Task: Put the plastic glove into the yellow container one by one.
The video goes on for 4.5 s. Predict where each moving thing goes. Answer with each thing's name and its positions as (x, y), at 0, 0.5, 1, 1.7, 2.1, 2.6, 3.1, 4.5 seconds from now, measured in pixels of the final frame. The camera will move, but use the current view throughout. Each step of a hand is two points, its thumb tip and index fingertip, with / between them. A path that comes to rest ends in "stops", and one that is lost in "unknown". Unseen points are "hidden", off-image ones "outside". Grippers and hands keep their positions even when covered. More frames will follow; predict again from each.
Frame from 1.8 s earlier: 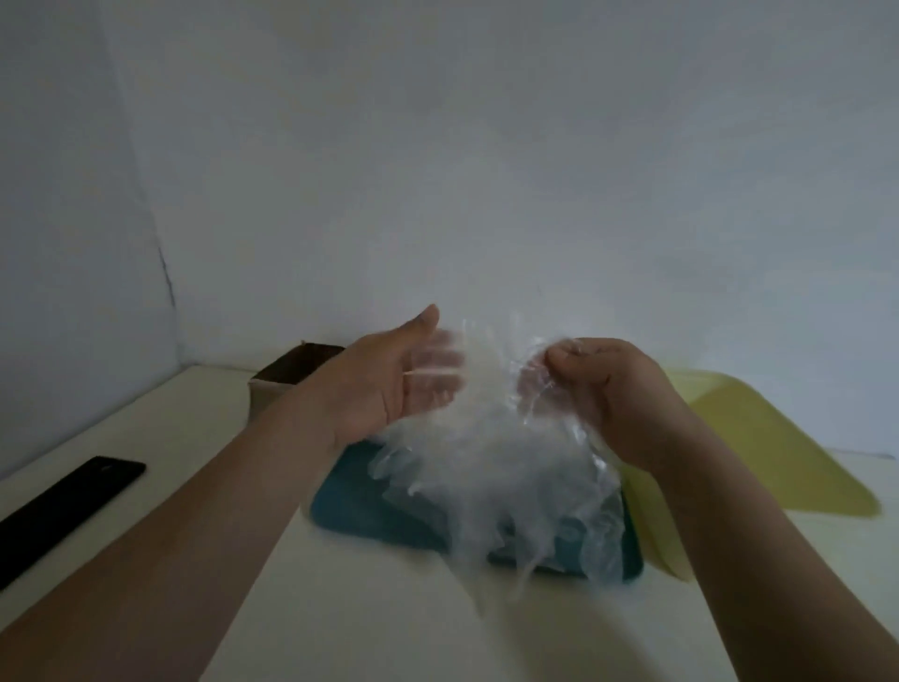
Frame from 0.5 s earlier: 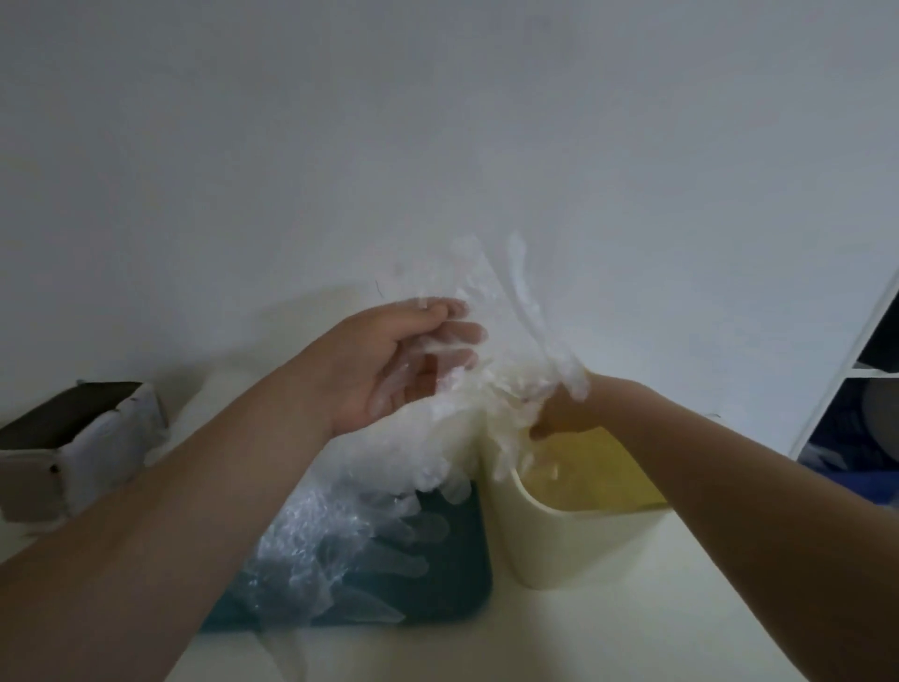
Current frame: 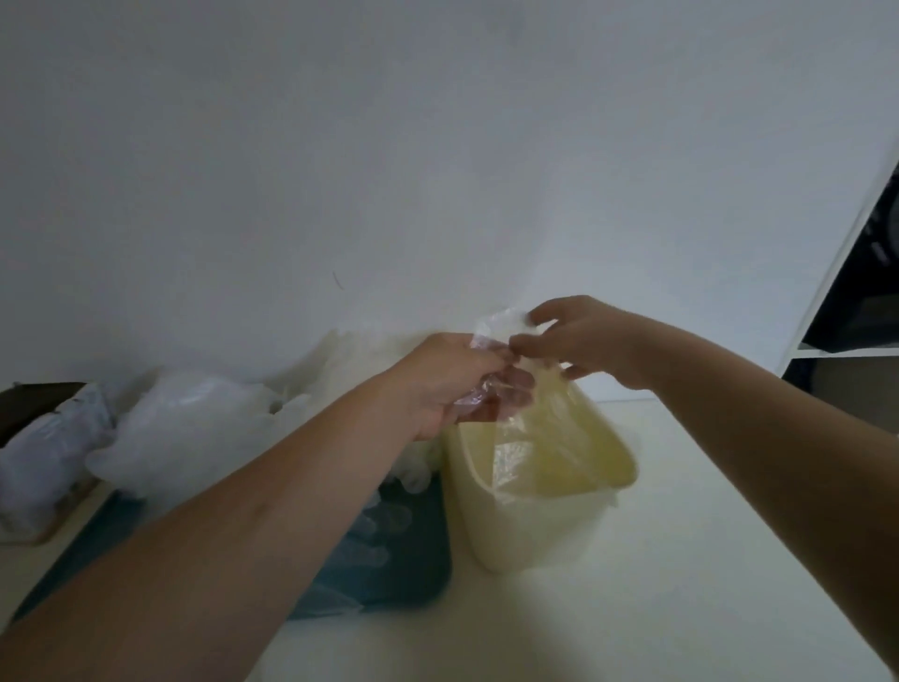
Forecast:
clear plastic glove: (534, 415) (505, 441) hidden hidden hidden hidden hidden hidden
clear plastic glove: (262, 561) (262, 561) (262, 561) (207, 542) (164, 524) (147, 531) (138, 514) (184, 534)
left hand: (514, 363)/(518, 366) (444, 405)/(433, 382) (327, 433)/(334, 425) (190, 525)/(164, 530) (153, 423)/(162, 424) (168, 448)/(163, 415) (139, 433)/(154, 431) (172, 462)/(188, 461)
right hand: (511, 342)/(522, 332) (509, 382)/(499, 376) (493, 422)/(483, 423) (225, 489)/(241, 474) (242, 409)/(241, 391) (206, 446)/(228, 445) (188, 479)/(224, 423) (237, 434)/(234, 447)

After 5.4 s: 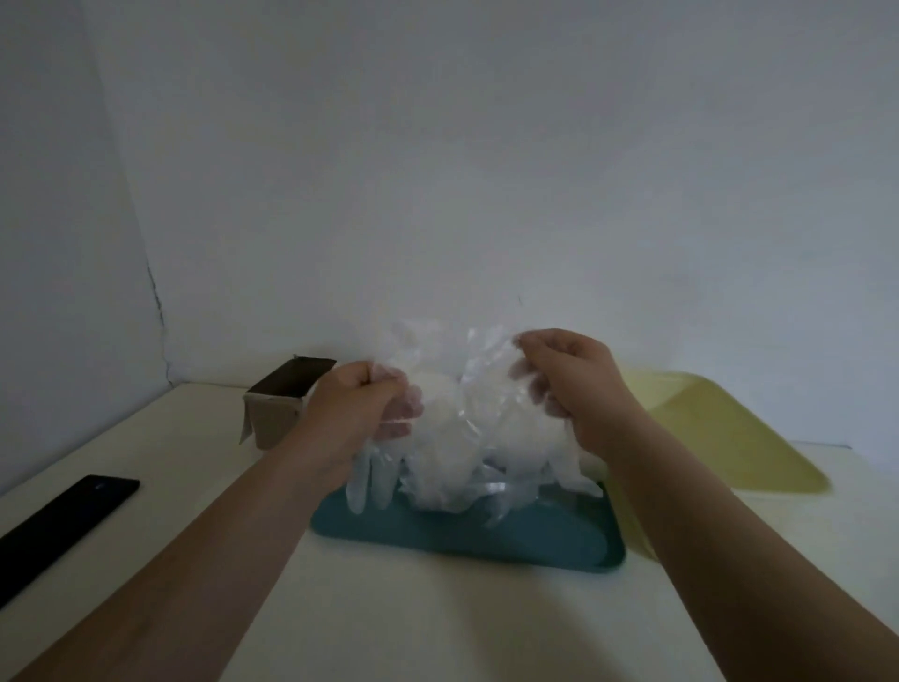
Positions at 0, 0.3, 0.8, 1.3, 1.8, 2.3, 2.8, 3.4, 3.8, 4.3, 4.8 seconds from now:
clear plastic glove: (461, 415) (548, 388) (595, 355) (666, 396) (679, 448) hidden hidden hidden hidden hidden hidden
clear plastic glove: hidden (492, 483) (492, 483) (492, 483) (492, 483) (492, 483) (492, 483) (438, 473) (432, 444) (423, 419) (442, 468)
left hand: (404, 381)/(406, 386) (485, 369)/(490, 355) (553, 307)/(571, 314) (640, 353)/(650, 347) (672, 380)/(652, 356) (535, 383)/(539, 374) (477, 421)/(462, 395) (435, 429)/(426, 438) (422, 398)/(405, 401) (372, 368)/(370, 369) (427, 403)/(437, 402)
right hand: (525, 341)/(515, 346) (615, 298)/(604, 312) (702, 341)/(695, 352) (687, 386)/(679, 381) (676, 423)/(672, 400) (665, 406)/(659, 417) (498, 433)/(492, 417) (434, 430)/(443, 402) (465, 393)/(469, 422) (474, 392)/(486, 406) (458, 388)/(452, 379)

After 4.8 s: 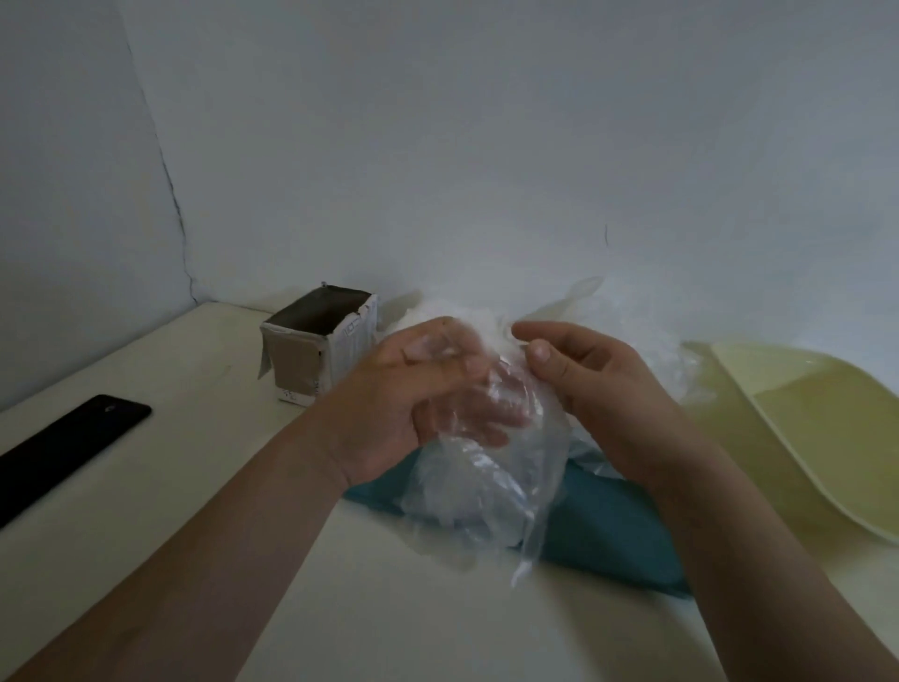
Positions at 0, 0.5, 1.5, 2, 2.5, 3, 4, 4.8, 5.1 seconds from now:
clear plastic glove: (494, 450) (476, 445) (541, 520) (531, 520) (514, 487) (484, 460) (617, 446) (609, 407) (757, 425)
left hand: (485, 368)/(496, 364) (444, 331)/(445, 334) (478, 481)/(454, 476) (468, 456)/(469, 441) (425, 358)/(427, 349) (426, 331)/(414, 330) (479, 198)/(481, 262) (514, 243)/(522, 255) (634, 281)/(637, 267)
right hand: (529, 351)/(515, 334) (522, 357)/(510, 409) (534, 428)/(519, 441) (515, 443)/(500, 440) (517, 420)/(527, 436) (505, 390)/(499, 402) (676, 374)/(656, 392) (664, 402)/(652, 418) (819, 330)/(806, 363)

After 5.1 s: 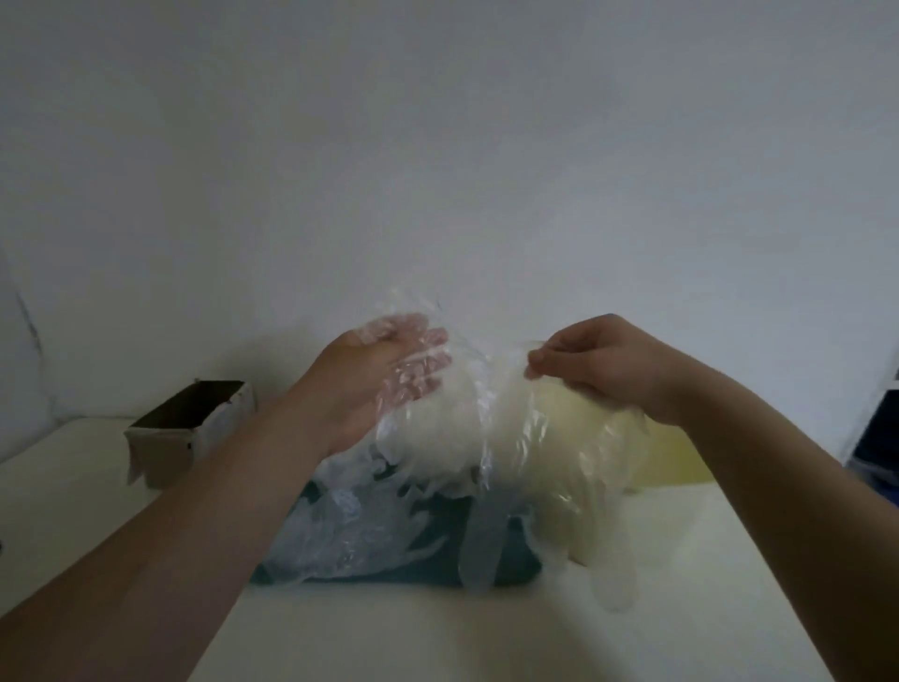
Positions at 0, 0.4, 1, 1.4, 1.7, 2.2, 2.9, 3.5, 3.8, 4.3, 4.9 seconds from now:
clear plastic glove: (513, 429) (515, 344) (599, 430) (609, 470) (628, 468) hidden hidden hidden hidden hidden hidden
clear plastic glove: (344, 527) (344, 527) (344, 527) (344, 527) (344, 527) (344, 527) (359, 504) (355, 466) (348, 475) (330, 469) (340, 495)
left hand: (422, 342)/(429, 331) (443, 274)/(471, 259) (584, 396)/(583, 383) (537, 358)/(527, 324) (487, 374)/(488, 348) (346, 495)/(329, 476) (345, 429)/(340, 417) (325, 433)/(332, 429) (326, 418)/(334, 420) (295, 411)/(303, 402) (302, 413)/(317, 413)
right hand: (530, 357)/(534, 380) (578, 372)/(600, 380) (652, 338)/(635, 329) (555, 452)/(552, 417) (575, 469)/(556, 427) (389, 448)/(367, 434) (358, 446)/(373, 455) (384, 455)/(354, 424) (352, 431)/(346, 436) (360, 426)/(351, 436) (348, 463)/(354, 468)

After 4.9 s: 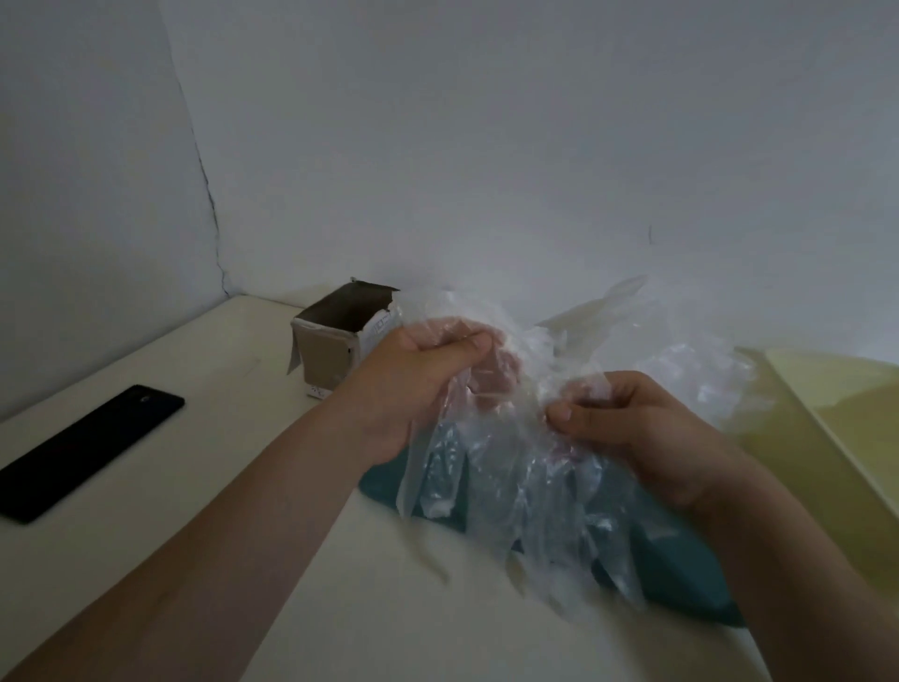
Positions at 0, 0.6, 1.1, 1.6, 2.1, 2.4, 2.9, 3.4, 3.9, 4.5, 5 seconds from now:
clear plastic glove: (520, 457) (530, 472) (544, 417) outside (861, 323) outside outside outside hidden hidden hidden
clear plastic glove: hidden hidden hidden hidden hidden hidden hidden hidden hidden (517, 372) (525, 403)
left hand: (485, 345)/(498, 349) (496, 354)/(509, 361) (447, 289)/(459, 286) (683, 280)/(719, 273) (874, 218)/outside outside (846, 325)/(797, 282) (662, 407)/(675, 379) (506, 388)/(516, 371) (489, 343)/(490, 319) (530, 388)/(537, 381)
right hand: (543, 424)/(546, 431) (567, 426)/(544, 423) (595, 357)/(577, 370) outside (855, 404)/(868, 417) outside (828, 469)/(801, 416) (883, 413)/(832, 356) (550, 401)/(546, 361) (560, 354)/(561, 320) (562, 344)/(549, 336)

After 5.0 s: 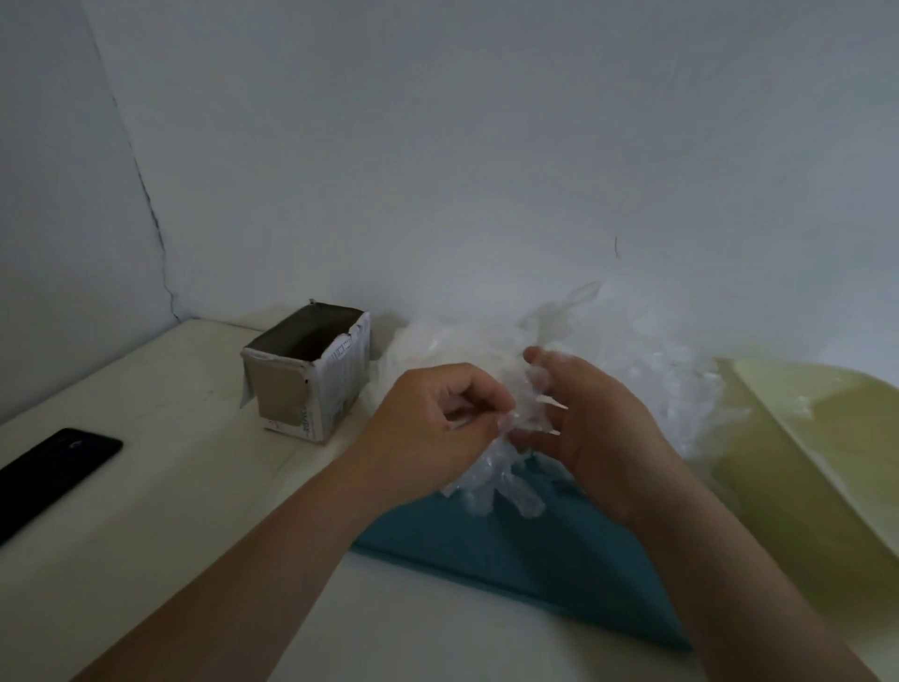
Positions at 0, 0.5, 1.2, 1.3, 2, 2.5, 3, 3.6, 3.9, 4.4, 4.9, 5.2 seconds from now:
clear plastic glove: (499, 429) (510, 432) (465, 440) (466, 422) (495, 454) (498, 442) (479, 401) (510, 459) (516, 489) (505, 506) (507, 490) (517, 453)
left hand: (503, 415)/(509, 408) (496, 401)/(468, 355) (460, 372)/(452, 377) (453, 353)/(451, 351) (487, 337)/(496, 338) (455, 344)/(444, 346) (428, 329)/(448, 333) (467, 429)/(441, 402) (430, 447)/(435, 446) (426, 452)/(426, 407) (475, 402)/(502, 352) (465, 413)/(460, 382)
right hand: (534, 367)/(520, 358) (569, 416)/(539, 362) (491, 438)/(482, 417) (491, 441)/(483, 406) (518, 373)/(520, 393) (558, 345)/(546, 382) (577, 342)/(554, 373) (557, 404)/(531, 382) (520, 418)/(516, 434) (502, 450)/(505, 457) (486, 431)/(471, 434) (518, 386)/(530, 414)

